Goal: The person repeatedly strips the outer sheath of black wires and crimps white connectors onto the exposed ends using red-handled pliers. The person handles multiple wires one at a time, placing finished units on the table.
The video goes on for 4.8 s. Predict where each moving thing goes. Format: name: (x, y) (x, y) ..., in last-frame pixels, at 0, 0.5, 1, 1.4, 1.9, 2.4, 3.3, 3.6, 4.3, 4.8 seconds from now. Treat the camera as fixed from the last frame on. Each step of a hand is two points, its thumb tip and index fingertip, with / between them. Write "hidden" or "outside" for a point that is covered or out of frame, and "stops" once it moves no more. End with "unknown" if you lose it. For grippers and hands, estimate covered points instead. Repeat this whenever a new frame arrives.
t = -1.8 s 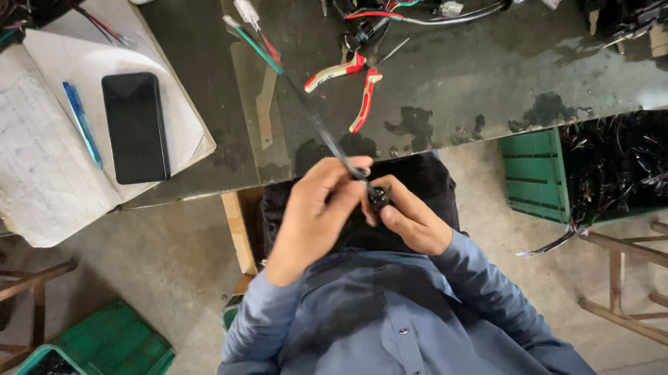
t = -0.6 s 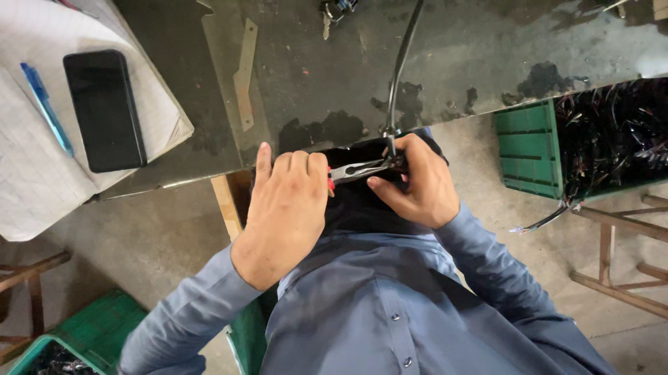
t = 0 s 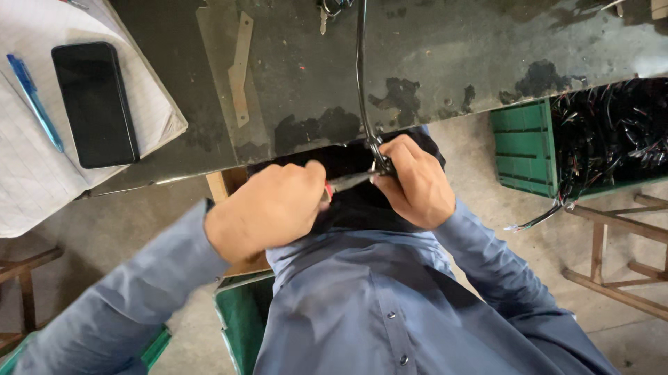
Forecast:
red-handled pliers: (334, 186) (330, 186) (341, 193) (348, 164) (250, 62) (250, 62) (250, 62) (250, 62) (291, 155) (368, 178)
black sheathed cable with switch and white connectors: (361, 89) (356, 93) (311, 142) (337, 88) (309, 125) (275, 132) (288, 184) (284, 169) (343, 81) (308, 125)
left hand: (330, 200)/(310, 192) (305, 197)/(303, 185) (313, 198)/(305, 192) (317, 186)/(302, 177) (350, 154)/(348, 112) (361, 168)/(354, 143) (367, 173)/(369, 161) (359, 190)/(367, 174) (312, 176)/(304, 161) (377, 182)/(370, 167)
right hand: (377, 179)/(382, 157) (375, 180)/(382, 160) (381, 208)/(387, 196) (372, 163)/(377, 156) (402, 193)/(379, 167) (367, 188)/(357, 171) (364, 184)/(366, 171) (375, 191)/(373, 190) (394, 162)/(387, 147) (390, 183)/(378, 150)

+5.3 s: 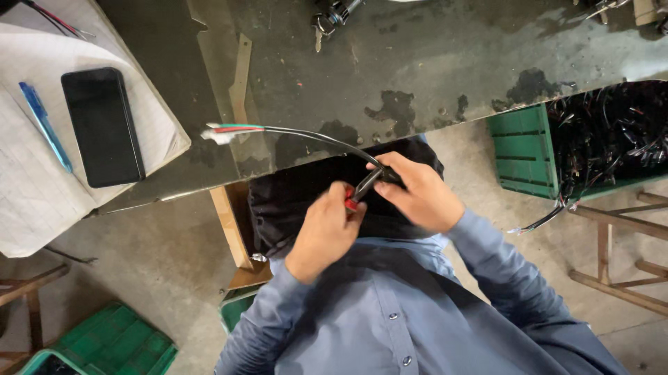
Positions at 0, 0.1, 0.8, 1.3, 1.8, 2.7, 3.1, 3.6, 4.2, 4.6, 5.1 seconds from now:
red-handled pliers: (353, 200) (356, 197) (368, 201) (342, 146) (344, 57) stops
black sheathed cable with switch and white connectors: (313, 135) (313, 131) (276, 207) hidden hidden hidden hidden hidden hidden hidden hidden
black sheathed cable with switch and white connectors: hidden hidden hidden hidden hidden (314, 154) (312, 123) (286, 184) (346, 158) (310, 171) (309, 163)
left hand: (361, 206)/(349, 198) (362, 203)/(347, 198) (375, 199)/(374, 179) (349, 159)/(330, 143) unknown
right hand: (374, 183)/(369, 162) (384, 179)/(382, 156) (401, 224)/(396, 202) (578, 100)/(631, 64) (411, 186)/(423, 162) (369, 216)/(357, 201) (361, 217)/(364, 189) (371, 197)/(369, 176) (363, 194)/(362, 171) (366, 201)/(359, 174) (362, 206)/(358, 180)

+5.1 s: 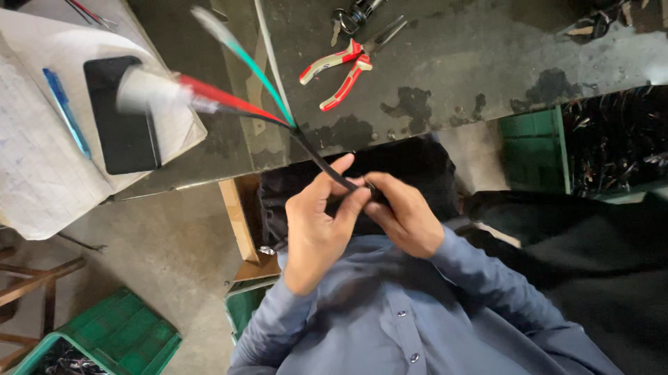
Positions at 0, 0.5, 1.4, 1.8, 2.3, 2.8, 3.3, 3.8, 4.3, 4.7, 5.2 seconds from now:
red-handled pliers: (358, 56) (358, 56) (348, 162) (377, 190) (355, 197) (363, 192) (367, 194) (344, 127) (341, 53) stops
black sheathed cable with switch and white connectors: (316, 156) (310, 150) (406, 86) (343, 127) (339, 111) (338, 121) (310, 148) hidden hidden hidden hidden
black sheathed cable with switch and white connectors: hidden hidden hidden hidden hidden hidden hidden hidden hidden (350, 137) (401, 174)
left hand: (367, 189)/(351, 154) (370, 196)/(375, 179) (361, 178)/(352, 163) (390, 194)/(383, 179) (365, 203)/(353, 194) (373, 199)/(362, 188) (374, 201)/(368, 182) (350, 141)/(334, 121) unknown
right hand: (367, 203)/(364, 176) (379, 194)/(384, 181) (415, 168)/(414, 150) (398, 199)/(386, 169) (379, 186)/(376, 165) (381, 183)/(387, 160) (392, 211)/(398, 192) (593, 69)/(607, 61) (415, 148)/(420, 121) (343, 221)/(340, 222) (432, 136)/(413, 147)

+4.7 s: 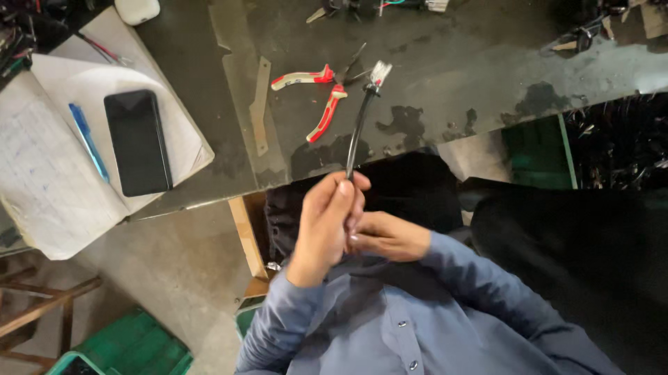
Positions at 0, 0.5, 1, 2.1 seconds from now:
black sheathed cable with switch and white connectors: (352, 161) (399, 195) (277, 201) (305, 163)
left hand: (351, 182)/(368, 182) (396, 216)/(385, 200) (310, 211)/(331, 212) (358, 208)/(344, 180)
right hand: (347, 242)/(345, 243) (426, 160)/(410, 170) (358, 222)/(364, 207) (372, 224)/(364, 203)

